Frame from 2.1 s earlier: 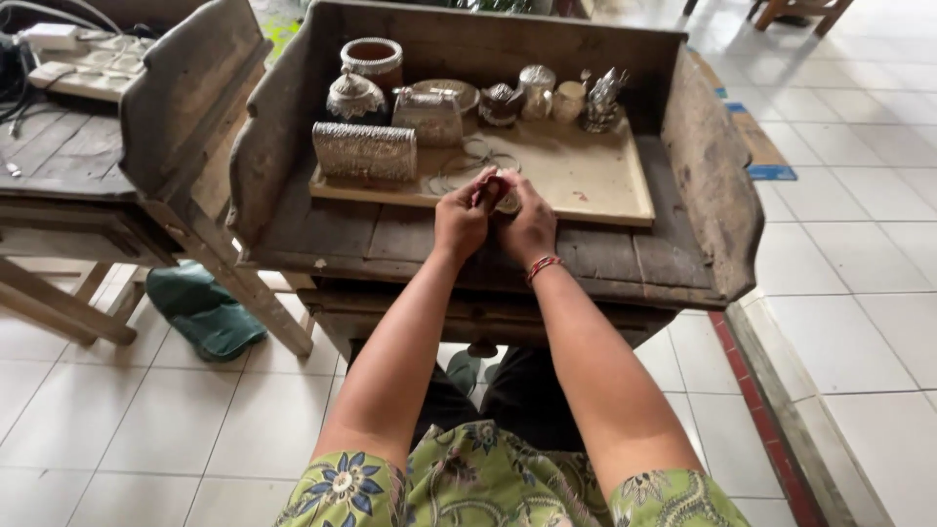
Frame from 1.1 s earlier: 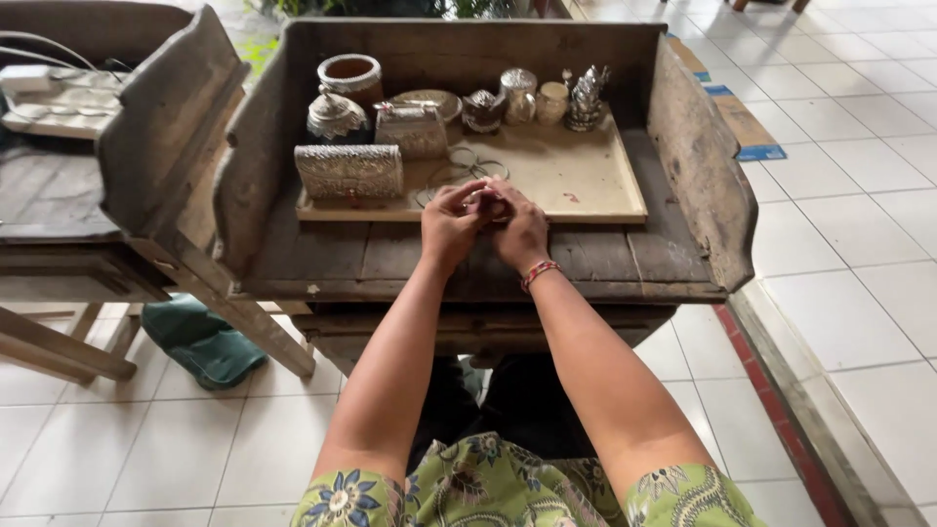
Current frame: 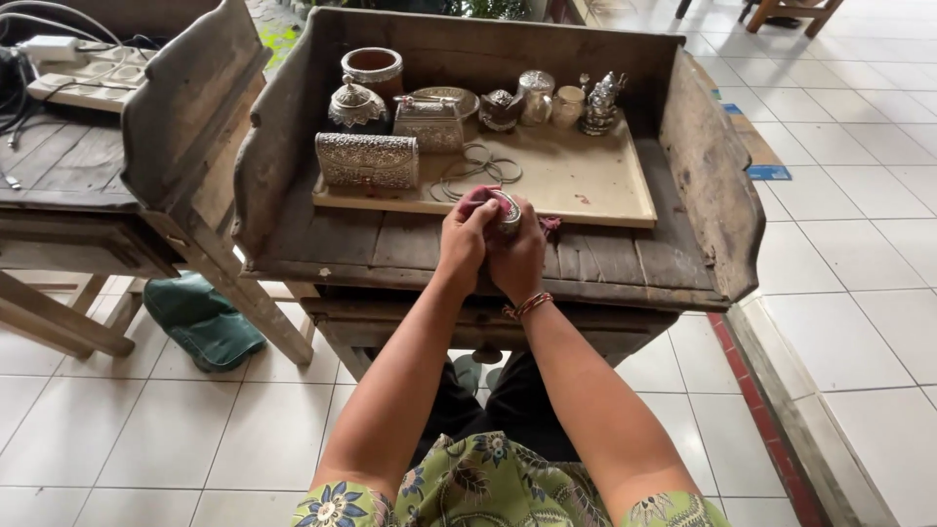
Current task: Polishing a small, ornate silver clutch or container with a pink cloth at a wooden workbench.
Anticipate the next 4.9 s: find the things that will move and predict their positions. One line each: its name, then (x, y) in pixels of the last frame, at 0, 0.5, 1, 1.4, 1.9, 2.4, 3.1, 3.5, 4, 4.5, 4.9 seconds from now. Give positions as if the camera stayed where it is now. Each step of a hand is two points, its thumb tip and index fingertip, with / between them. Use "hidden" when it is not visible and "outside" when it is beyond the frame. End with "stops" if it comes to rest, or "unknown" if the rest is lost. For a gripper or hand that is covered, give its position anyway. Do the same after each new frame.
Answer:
small ornate silver clutch: (505, 212) (499, 231) (490, 238) (495, 243) (510, 235) (475, 226) (491, 241) (494, 258) (482, 250) (482, 253) (488, 247)
pink polishing cloth: (489, 199) (483, 206) (467, 213) (485, 214) (489, 217) (433, 220) (471, 234) (461, 225) (439, 225) hidden hidden
left hand: (496, 201)/(496, 187) (498, 204)/(498, 198) (478, 208)/(485, 216) (498, 209)/(496, 213) (498, 210)/(498, 212) (446, 194)/(458, 201) (501, 248)/(485, 203) (495, 212)/(483, 217) (468, 215)/(421, 185) (472, 219)/(465, 229) (478, 224)/(481, 214)
right hand: (487, 213)/(504, 193) (476, 230)/(496, 217) (461, 253)/(473, 221) (454, 250)/(471, 220) (472, 250)/(478, 222) (459, 250)/(480, 206) (493, 212)/(485, 221) (499, 216)/(488, 228) (491, 226)/(483, 240) (490, 224)/(484, 233) (502, 219)/(496, 226)

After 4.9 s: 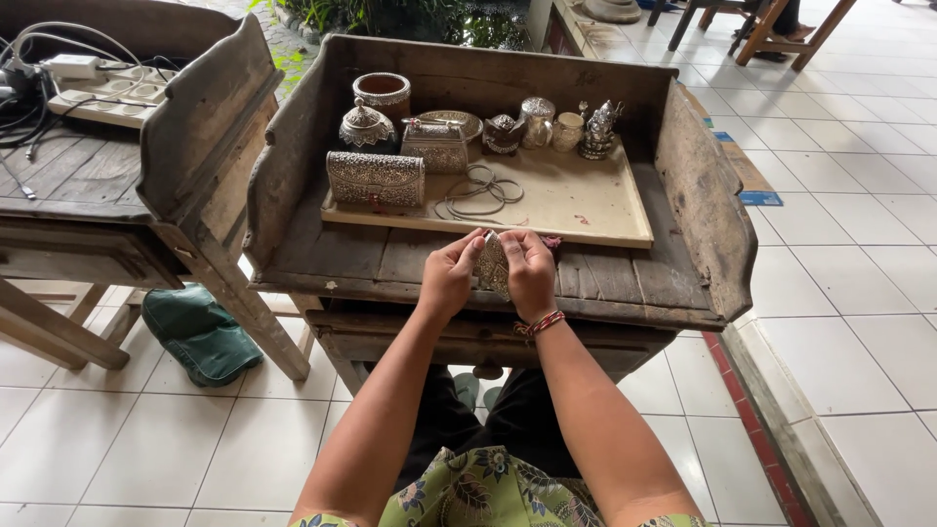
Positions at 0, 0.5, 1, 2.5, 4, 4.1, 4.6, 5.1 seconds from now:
small ornate silver clutch: (492, 262) (492, 263) (492, 258) (497, 261) (527, 263) (529, 259) (529, 263) (501, 250)
pink polishing cloth: hidden hidden hidden (480, 252) (515, 249) (519, 254) (517, 247) (472, 236)
left hand: (482, 240)/(485, 231) (488, 249)/(485, 253) (480, 244)/(481, 235) (495, 253)/(481, 238) (526, 271)/(523, 243) (522, 268)/(524, 246) (521, 269)/(525, 238) (486, 257)/(473, 232)
right hand: (505, 235)/(500, 243) (507, 232)/(503, 250) (508, 227)/(506, 241) (503, 226)/(514, 258) (534, 223)/(536, 250) (536, 222)/(535, 248) (533, 221)/(536, 248) (518, 230)/(510, 226)

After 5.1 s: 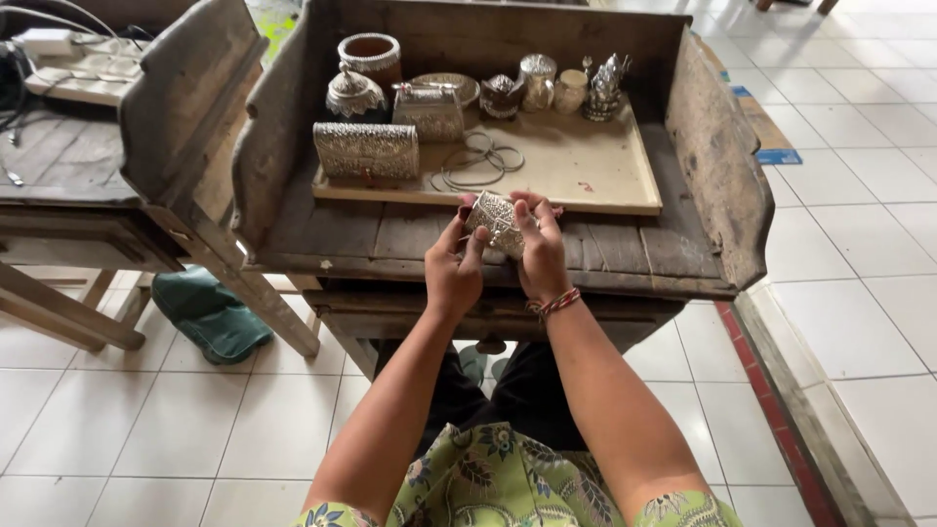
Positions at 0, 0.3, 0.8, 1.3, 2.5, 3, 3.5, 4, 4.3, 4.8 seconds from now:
small ornate silver clutch: (496, 222) (496, 228) (500, 209) (493, 203) (501, 203) (504, 148) (507, 131) (517, 123) (518, 107) (521, 106)
pink polishing cloth: (466, 209) (477, 199) (477, 183) (465, 186) hidden (481, 112) (487, 101) (498, 93) (491, 86) (491, 86)
left hand: (481, 230)/(467, 205) (505, 242)/(487, 194) (504, 219)/(477, 175) (499, 223)/(466, 184) (510, 223)/(481, 168) (506, 174)/(479, 114) (509, 153)/(490, 104) (513, 145)/(495, 91) (514, 117)/(495, 71) (510, 112)/(495, 84)
right hand: (513, 201)/(506, 196) (504, 207)/(506, 209) (518, 188)/(520, 196) (520, 190)/(518, 183) (523, 185)/(516, 186) (518, 132)/(518, 135) (522, 120)/(521, 117) (529, 112)/(526, 117) (531, 103)/(529, 107) (533, 108)/(532, 111)

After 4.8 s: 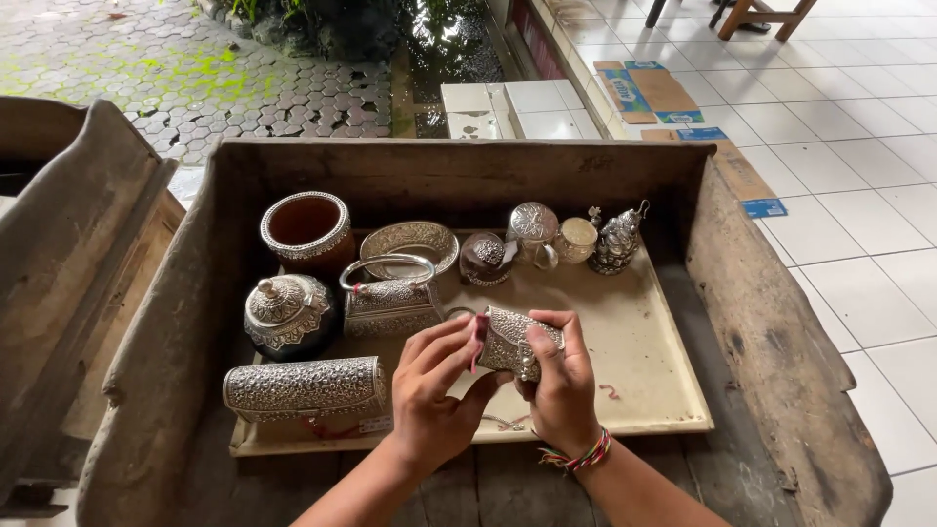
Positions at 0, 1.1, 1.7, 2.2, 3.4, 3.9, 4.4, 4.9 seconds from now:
small ornate silver clutch: (520, 344) (500, 355) (510, 358) (501, 365) (494, 387) (498, 384) (499, 383) (491, 394)
pink polishing cloth: (479, 337) (459, 347) (461, 368) (461, 349) (462, 347) (454, 372) (466, 361) (471, 354)
left hand: (509, 375)/(485, 341) (491, 387)/(464, 352) (485, 386)/(467, 352) (488, 391)/(465, 342) (486, 423)/(463, 334) (485, 418)/(453, 371) (483, 410)/(458, 353) (486, 430)/(461, 340)
right hand: (534, 330)/(531, 324) (517, 340)/(513, 334) (528, 348)/(530, 340) (527, 362)/(526, 350) (514, 384)/(513, 365) (501, 397)/(516, 363) (482, 429)/(516, 351) (511, 396)/(513, 372)

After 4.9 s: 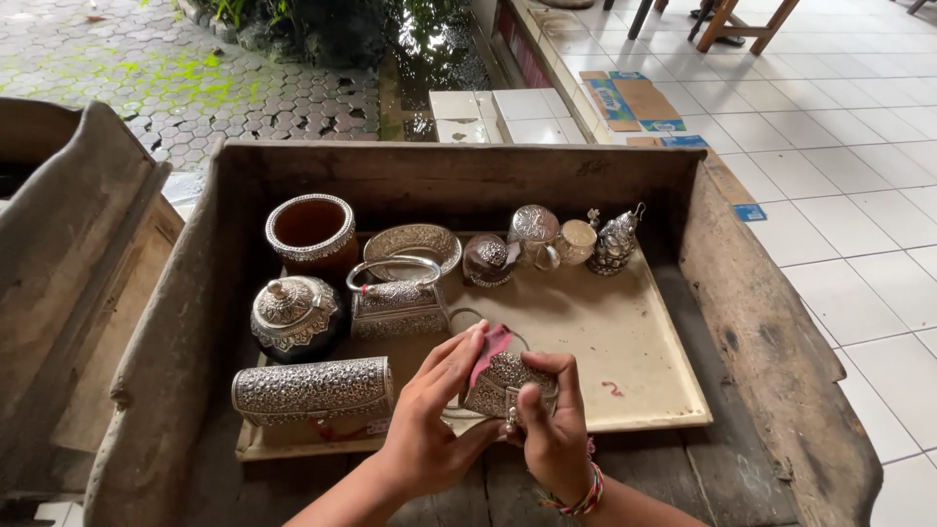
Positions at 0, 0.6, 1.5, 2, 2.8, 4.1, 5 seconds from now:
small ornate silver clutch: (508, 388) (512, 379) (509, 379) (499, 360) (508, 357) (524, 351) (526, 346)
pink polishing cloth: (490, 348) (482, 347) (486, 337) (478, 318) (490, 313) (482, 345) (502, 329)
left hand: (506, 423)/(482, 333) (505, 411)/(479, 341) (506, 412)/(485, 328) (505, 392)/(470, 309) (521, 411)/(493, 303) (494, 373)/(488, 341) (522, 427)/(508, 331)
right hand: (526, 390)/(525, 367) (528, 386)/(531, 365) (525, 388)/(534, 369) (506, 356)/(512, 342) (513, 355)/(524, 343) (521, 368)/(525, 335) (540, 328)/(536, 324)

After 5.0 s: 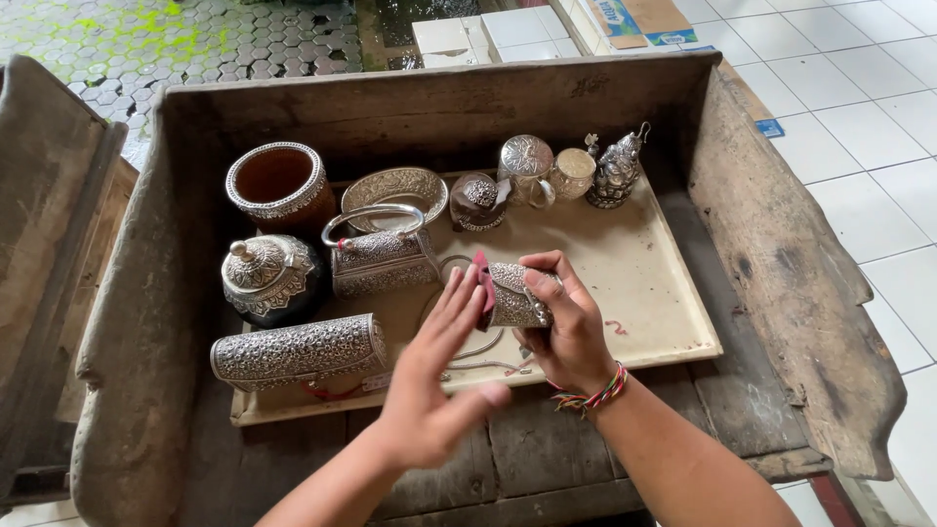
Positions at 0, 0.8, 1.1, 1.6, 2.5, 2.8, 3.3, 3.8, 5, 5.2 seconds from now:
small ornate silver clutch: (517, 296) (526, 295) (525, 282) (520, 280) (532, 268) (526, 265) (499, 315) (506, 294) (519, 313) (499, 325)
pink polishing cloth: (482, 283) (478, 285) (482, 292) (475, 292) (495, 301) (490, 296) (470, 257) (452, 276) (505, 276) (495, 283)
left hand: (508, 387)/(490, 284) (527, 420)/(475, 278) (528, 426)/(469, 280) (520, 441)/(470, 281) (528, 415)/(485, 285) (521, 410)/(482, 279) (523, 371)/(489, 267) (531, 386)/(500, 274) (509, 408)/(499, 290) (547, 461)/(542, 307)
right hand: (530, 275)/(527, 271) (534, 291)/(543, 275) (529, 273)/(539, 261) (530, 261)/(532, 252) (542, 248)/(545, 244) (536, 244)/(538, 240) (500, 315)/(495, 292) (518, 268)/(521, 263) (568, 295)/(546, 276) (552, 310)/(540, 288)

